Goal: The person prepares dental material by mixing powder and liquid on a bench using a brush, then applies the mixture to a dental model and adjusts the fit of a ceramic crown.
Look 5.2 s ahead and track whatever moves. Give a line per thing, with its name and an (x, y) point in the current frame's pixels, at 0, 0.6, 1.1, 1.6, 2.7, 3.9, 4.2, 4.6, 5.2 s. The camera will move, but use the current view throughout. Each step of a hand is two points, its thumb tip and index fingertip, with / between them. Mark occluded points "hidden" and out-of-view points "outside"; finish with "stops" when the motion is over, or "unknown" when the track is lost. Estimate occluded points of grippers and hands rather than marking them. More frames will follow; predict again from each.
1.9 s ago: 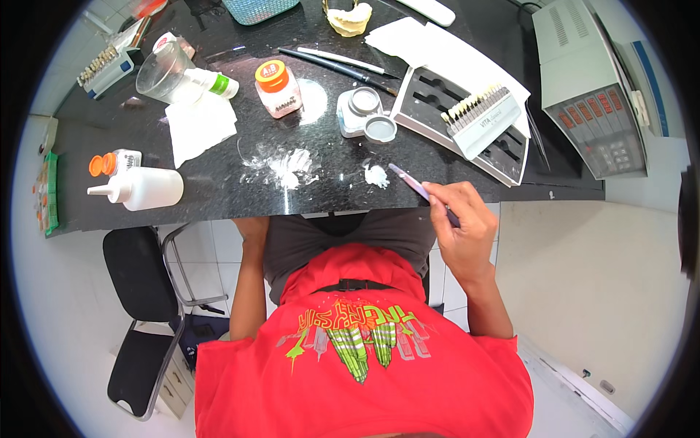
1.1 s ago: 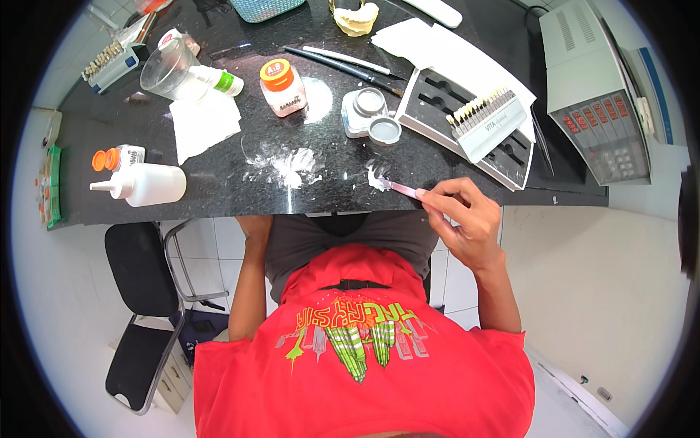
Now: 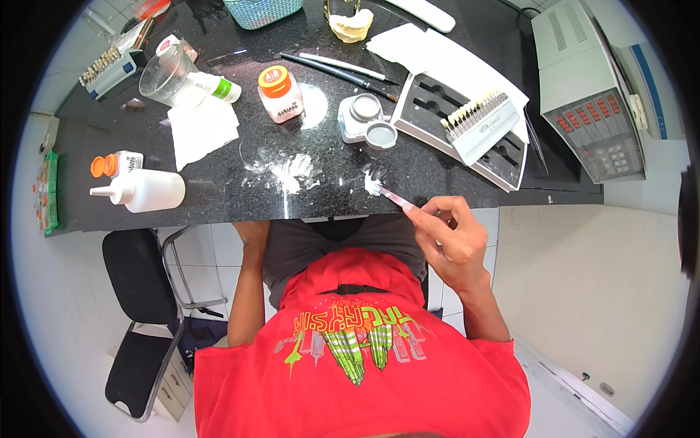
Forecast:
purple mixing spatula: (409, 207) (405, 207) (401, 199) (406, 178) (410, 188) (414, 188) (416, 188) (422, 189) (403, 211)
left hand: (264, 195)/(253, 184) (265, 195)/(253, 183) (263, 196)/(251, 184) (263, 195)/(251, 183) (266, 193)/(253, 182) (263, 193)/(252, 183) (262, 194)/(252, 183) (274, 193)/(264, 180) (336, 212)/(337, 198)
right hand: (423, 223)/(410, 205) (418, 220)/(409, 202) (413, 213)/(406, 195) (427, 189)/(418, 174) (425, 202)/(416, 187) (436, 195)/(421, 184) (434, 199)/(424, 185) (437, 198)/(429, 185) (415, 227)/(413, 206)

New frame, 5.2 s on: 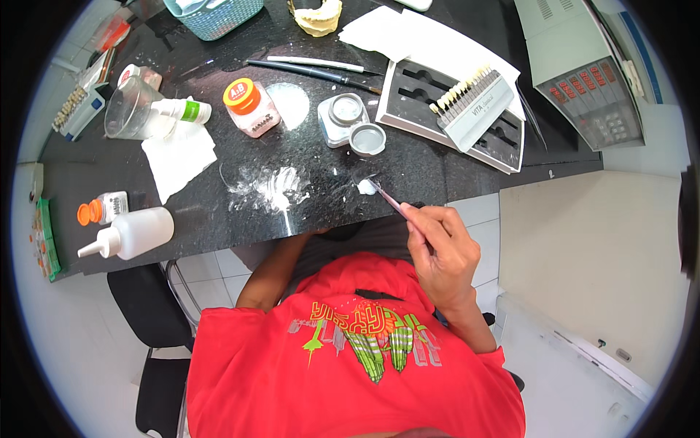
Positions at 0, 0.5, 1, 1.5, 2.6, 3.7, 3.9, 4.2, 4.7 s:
purple mixing spatula: (400, 209) (404, 205) (394, 210) (395, 206) (416, 207) (139, 105) (122, 96) (82, 76) (221, 171)
right hand: (415, 223)/(410, 203) (417, 219)/(411, 200) (405, 224)/(399, 209) (403, 221)/(399, 206) (427, 209)/(422, 199) (142, 96)/(141, 85) (148, 85)/(146, 76) (102, 56)/(76, 63) (255, 183)/(227, 170)

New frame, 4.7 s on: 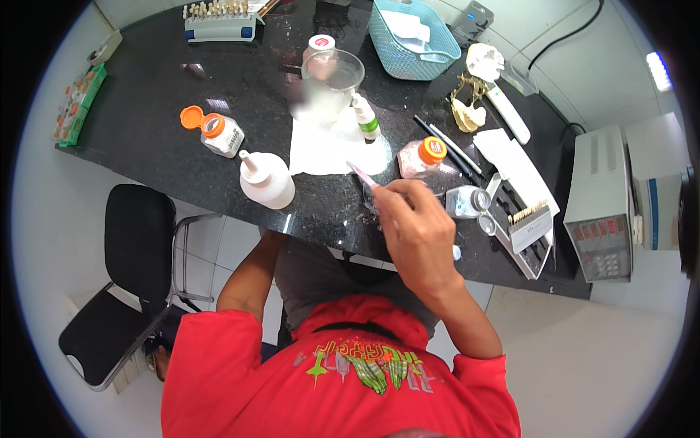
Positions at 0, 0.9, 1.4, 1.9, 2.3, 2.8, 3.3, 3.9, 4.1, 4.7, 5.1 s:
purple mixing spatula: (372, 185) (469, 272) (475, 275) (479, 251) stops
folded white tissue: (494, 148) (494, 148) (494, 148) (494, 148) (494, 148) (494, 136) (484, 247) (458, 243) (503, 236) (521, 163) (522, 163)
white squeeze bottle with nozzle: (267, 181) (267, 181) (267, 181) (267, 181) (267, 181) (252, 164) (261, 166) stops
left hand: (295, 204)/(288, 192) (278, 206)/(271, 193) (276, 208)/(268, 195) (254, 216)/(244, 207) (216, 232)/(183, 214) (259, 173)/(211, 152) (388, 283)/(381, 259) (379, 291)/(386, 277) (381, 289)/(394, 278) (509, 381)/(534, 379) (485, 373)/(502, 363)
right hand: (385, 210)/(379, 187) (470, 289)/(475, 272) (478, 288)/(482, 273) (482, 260)/(484, 247) (524, 264)/(529, 256) (503, 149)/(508, 157) (486, 280)/(491, 254) (465, 269)/(467, 247) (528, 237)/(527, 225) (530, 171)/(529, 160) (453, 160)/(454, 150)

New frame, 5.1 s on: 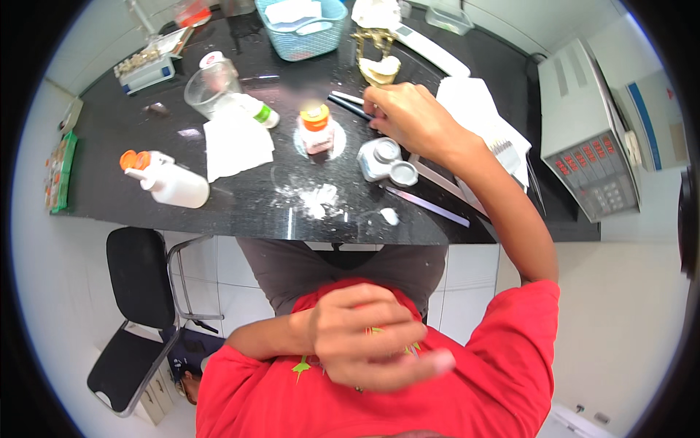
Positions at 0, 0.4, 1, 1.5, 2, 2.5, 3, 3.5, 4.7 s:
dark-handled brush: (366, 116) outside (223, 64) (208, 63) (270, 178) (306, 200) (373, 223) (383, 211) (269, 182)
small dropper bottle with green label: (259, 111) (259, 111) (259, 111) (259, 111) (259, 111) (259, 111) (263, 106) (317, 247) (234, 242)
small white bottle cap: (241, 100) (241, 100) (241, 100) (241, 100) (241, 100) (241, 100) (247, 95) (331, 254) (241, 230)
left hand: (429, 360)/(443, 348) (266, 258)/(266, 237) (213, 249)/(213, 235) (212, 254)/(212, 240) (213, 262)/(213, 247) (256, 146)/(241, 129) (277, 118)/(260, 116) (320, 255)/(303, 225) (226, 234)/(245, 219)
right hand: (378, 121)/(377, 110) (369, 19)/(366, 16) (228, 75)/(230, 68) (232, 71)/(243, 48) (279, 182)/(265, 168) (319, 202)/(303, 187) (391, 238)/(391, 218) (323, 262)/(331, 220) (259, 240)/(244, 222)

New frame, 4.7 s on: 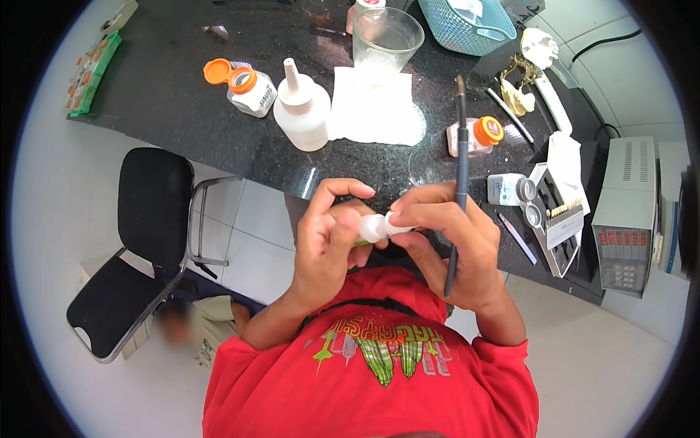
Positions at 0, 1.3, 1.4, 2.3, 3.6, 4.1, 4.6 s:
dark-handled brush: (460, 188) (422, 239) (422, 239) (394, 245) (385, 241) (386, 195) (388, 189)
small dropper bottle with green label: (370, 229) (321, 181) (320, 182) (308, 180) (298, 187) (288, 189) (271, 187)
small white bottle cap: (398, 223) (426, 157) stops
left hand: (354, 214)/(362, 197) (319, 188)/(302, 156) (319, 188)/(302, 156) (304, 188)/(283, 158) (291, 196)/(271, 169) (279, 200)/(255, 170) (277, 200)/(248, 174)
right hand: (394, 233)/(398, 214) (408, 232)/(416, 221) (407, 232)/(415, 221) (388, 245)/(384, 230) (391, 259)/(378, 240) (380, 199)/(379, 174) (379, 195)/(377, 173)

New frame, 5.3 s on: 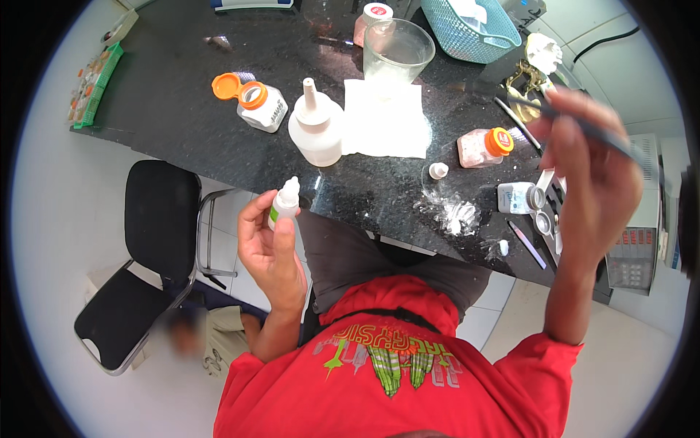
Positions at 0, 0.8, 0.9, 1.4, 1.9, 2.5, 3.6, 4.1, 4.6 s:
dark-handled brush: (558, 118) (428, 15) (428, 16) (522, 179) (405, 194) (416, 211) (614, 149) (482, 122) (482, 122)
white-handled brush: (517, 123) (517, 123) (517, 123) (517, 123) (517, 123) (517, 123) (517, 123) (474, 98) (503, 112)
small dropper bottle with green label: (283, 206) (270, 216) (271, 216) (268, 213) (268, 210) (272, 174) (280, 158) stops
left hand: (285, 220)/(268, 193) (271, 232)/(258, 205) (271, 232)/(259, 205) (271, 230)/(255, 202) (283, 217)/(257, 193) (282, 181)/(260, 160) (262, 221)/(215, 210) outside/(529, 416) (431, 332)/(439, 310)
right hand: (548, 118)/(539, 86) (408, 34)/(422, 28) (407, 36)/(420, 29) (484, 153)/(490, 130) (399, 195)/(397, 179) (405, 212)/(402, 192) (607, 144)/(606, 125) (492, 106)/(483, 97) (486, 113)/(484, 107)

